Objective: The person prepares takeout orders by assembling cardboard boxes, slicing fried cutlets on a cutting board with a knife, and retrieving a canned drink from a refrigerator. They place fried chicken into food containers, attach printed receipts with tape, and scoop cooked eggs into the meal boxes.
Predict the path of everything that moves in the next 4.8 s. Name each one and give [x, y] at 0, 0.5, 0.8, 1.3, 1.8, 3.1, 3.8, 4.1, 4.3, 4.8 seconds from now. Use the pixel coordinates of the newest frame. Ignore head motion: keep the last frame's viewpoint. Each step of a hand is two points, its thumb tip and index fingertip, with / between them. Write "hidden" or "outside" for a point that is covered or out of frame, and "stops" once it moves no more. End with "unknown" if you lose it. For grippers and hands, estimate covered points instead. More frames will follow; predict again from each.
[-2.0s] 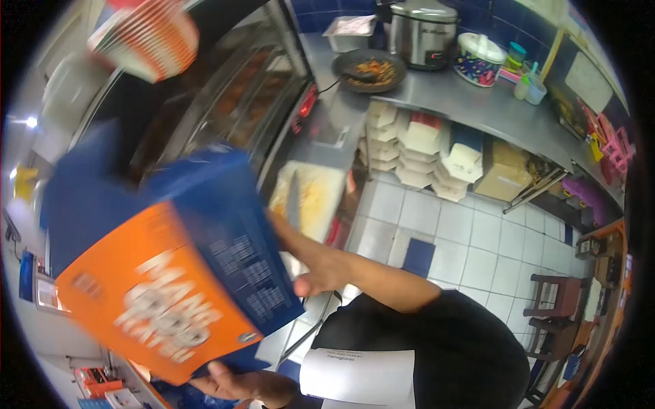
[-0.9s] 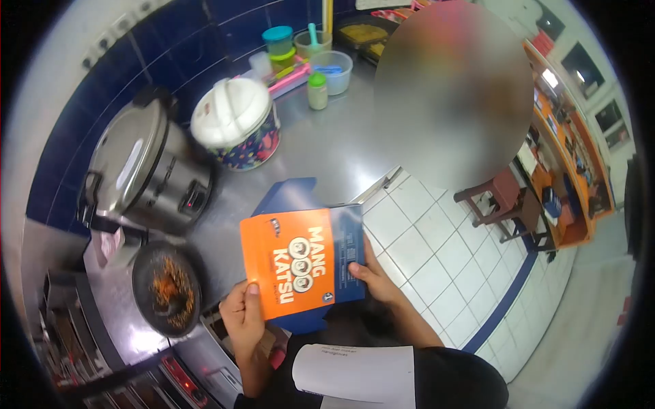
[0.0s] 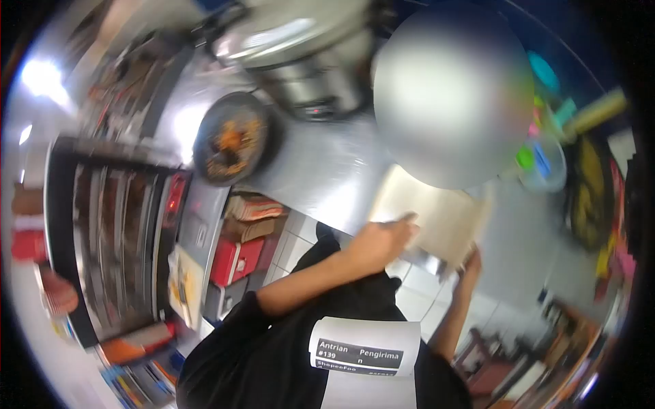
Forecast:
orange and blue cardboard takeout box: [428, 217] [417, 200] stops
orange and blue cardboard takeout box: [417, 229] [472, 233] stops
pink printed paper liner: [233, 55] [233, 55] [238, 42] [243, 43] [241, 42] [402, 184] hidden hidden hidden hidden
left hand: [407, 232]/[409, 218] [202, 75]/[205, 73] [222, 54]/[218, 46] [224, 60]/[224, 51] [226, 57]/[225, 50] [222, 248]/[222, 238] [229, 315]/[236, 313] [210, 305]/[211, 306] [209, 304]/[209, 305] [204, 306]/[203, 307]
right hand: [479, 253]/[475, 243] [407, 193]/[421, 179] [192, 146]/[194, 136] [244, 44]/[253, 34] [235, 49]/[247, 40] [402, 182]/[398, 178] [231, 304]/[232, 294] [216, 281]/[217, 274] [211, 283]/[213, 278] [197, 290]/[197, 285]

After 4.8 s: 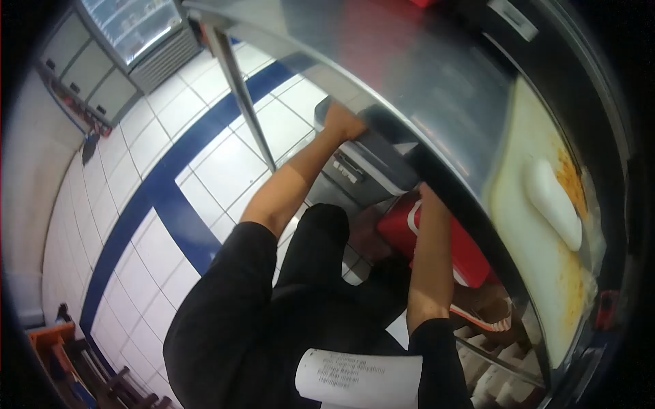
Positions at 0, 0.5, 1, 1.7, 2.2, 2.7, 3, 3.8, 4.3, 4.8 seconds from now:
gray cooler lid: [370, 148] [305, 64] [293, 50] [329, 123] [344, 129] hidden hidden hidden hidden hidden
white-handled knife: [568, 225] [568, 225] [568, 225] [568, 225] [568, 225] [568, 225] [568, 225] [568, 225] [568, 225] [574, 241]
left hand: [380, 121]/[372, 107] [312, 45]/[306, 34] [305, 47]/[287, 34] [392, 135]/[392, 126] [467, 245]/[464, 243] [289, 374]/[272, 371] outside outside unknown
right hand: [436, 135]/[435, 131] [378, 127]/[387, 115] [383, 144]/[385, 130] [451, 258]/[446, 255] [495, 403]/[483, 394] unknown

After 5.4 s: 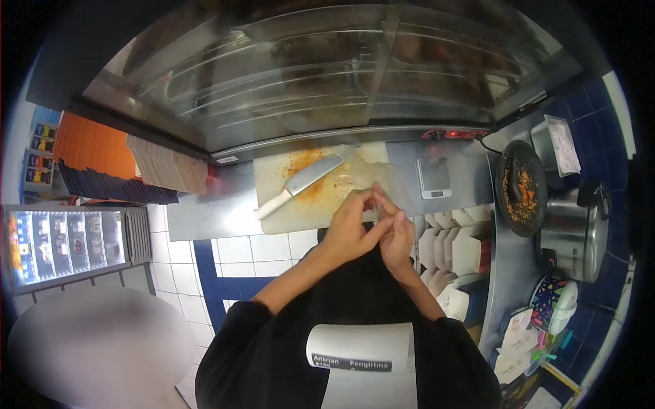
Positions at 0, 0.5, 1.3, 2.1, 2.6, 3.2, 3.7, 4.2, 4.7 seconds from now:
white-handled knife: [300, 182] [300, 182] [311, 175] [320, 188] [314, 200] [307, 199] [328, 198] [297, 195] [308, 197]
sliding glass warmer door: [450, 66] [450, 66] [444, 67] [298, 112] stops
breaded fried cutlet: hidden hidden hidden hidden hidden hidden [492, 63] [338, 183] [342, 182]
left hand: [380, 212]/[374, 202] [402, 217]/[406, 212] [286, 198]/[281, 182] [302, 224]/[291, 218] [299, 235]/[291, 235] [288, 231]/[283, 230] [304, 229]/[301, 227] [277, 233]/[281, 236] [295, 235]/[297, 237]
right hand: [401, 209]/[381, 194] [433, 171]/[398, 159] [525, 100]/[530, 101] [491, 3]/outside outside outside [512, 77]/[495, 60] [344, 197]/[352, 175] [356, 178]/[358, 173]

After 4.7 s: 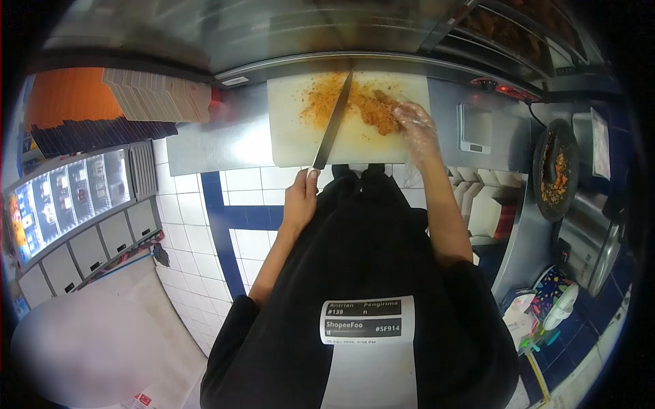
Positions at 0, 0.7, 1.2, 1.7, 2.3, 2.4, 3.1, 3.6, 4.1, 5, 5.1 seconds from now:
white-handled knife: [332, 127] [334, 126] [340, 127] [336, 124] [352, 115] [344, 121] [354, 118] [359, 114] [351, 127] [361, 119] [363, 118]
breaded fried cutlet: [375, 115] [375, 116] [372, 113] [352, 127] [352, 126] [349, 126] stops
breaded fried cutlet: [389, 102] [405, 105] stops
left hand: [313, 171]/[315, 174] [317, 172]/[317, 174] [321, 181]/[312, 170] [290, 174]/[308, 143] [302, 161]/[323, 129] [305, 165]/[318, 134] [308, 171]/[329, 134] [315, 162]/[335, 133] [311, 179]/[326, 143] [334, 174]/[341, 141] [332, 177]/[338, 144]
right hand: [393, 113]/[395, 106] [422, 109]/[420, 106] [370, 138]/[387, 107] [350, 145]/[358, 130] [352, 142]/[364, 124] [351, 143]/[363, 123] [351, 148]/[365, 129] [350, 146]/[368, 127] [359, 146]/[375, 127] [362, 140]/[377, 124] [362, 141]/[378, 125]

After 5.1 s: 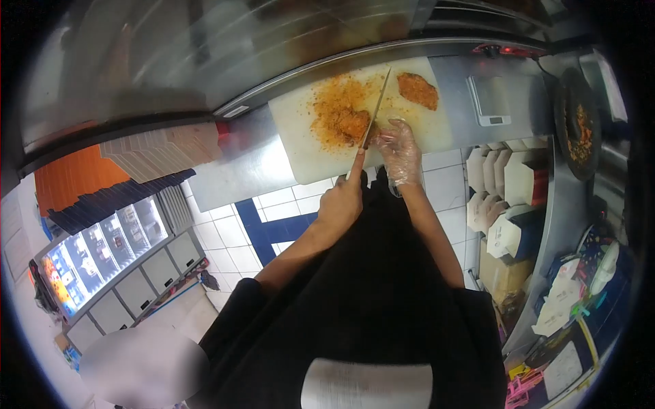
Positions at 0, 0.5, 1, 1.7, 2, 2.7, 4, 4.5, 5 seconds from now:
white-handled knife: [372, 119] [330, 115] [329, 116] [342, 106] [328, 129] [404, 121] [408, 119] [410, 114] [415, 121]
breaded fried cutlet: [418, 91] [418, 91] [418, 91] [418, 91] [418, 91] [415, 131] [411, 124] stops
left hand: [356, 186]/[354, 152] [296, 176]/[307, 147] [297, 175]/[303, 145] [303, 164]/[315, 135] [308, 168]/[317, 138] [371, 175]/[382, 141] [380, 173]/[397, 135] [382, 171]/[397, 134] [388, 180]/[403, 139]
right hand: [378, 141]/[390, 121] [379, 140]/[389, 122] [379, 141]/[388, 126] [383, 142]/[388, 129] [414, 93]/[413, 91] [419, 140]/[421, 123] [419, 141]/[431, 120] stops

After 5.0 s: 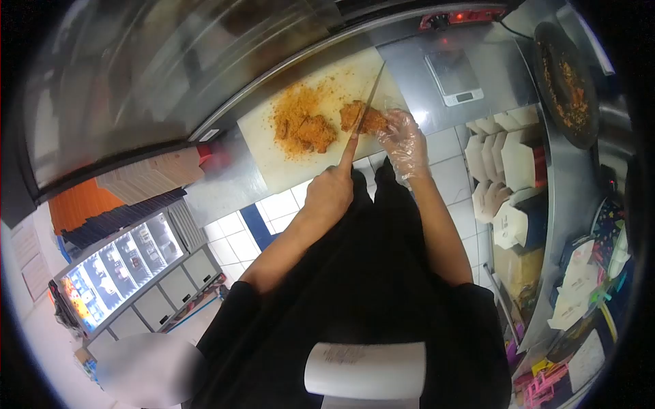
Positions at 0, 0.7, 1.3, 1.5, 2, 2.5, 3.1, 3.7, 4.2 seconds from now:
white-handled knife: [362, 115] [376, 108] [378, 107] [374, 123] [374, 117] [300, 128] [300, 157] [380, 157] [375, 153]
breaded fried cutlet: [363, 119] [362, 118] [362, 117] [362, 117] [361, 116] [344, 113] [363, 100] [588, 256] hidden
left hand: [344, 179]/[350, 135] [353, 171]/[362, 130] [357, 176]/[359, 133] [351, 199]/[352, 154] [354, 190]/[358, 148] [292, 203]/[280, 166] [297, 212]/[281, 177] [377, 207]/[366, 171] [374, 208]/[362, 179]
right hand: [379, 133]/[388, 113] [381, 134]/[392, 111] [386, 135]/[400, 115] [385, 135]/[396, 114] [386, 133]/[393, 114] [345, 124]/[344, 101] [350, 105]/[347, 93] [593, 254]/[593, 248] [586, 228]/[591, 222]

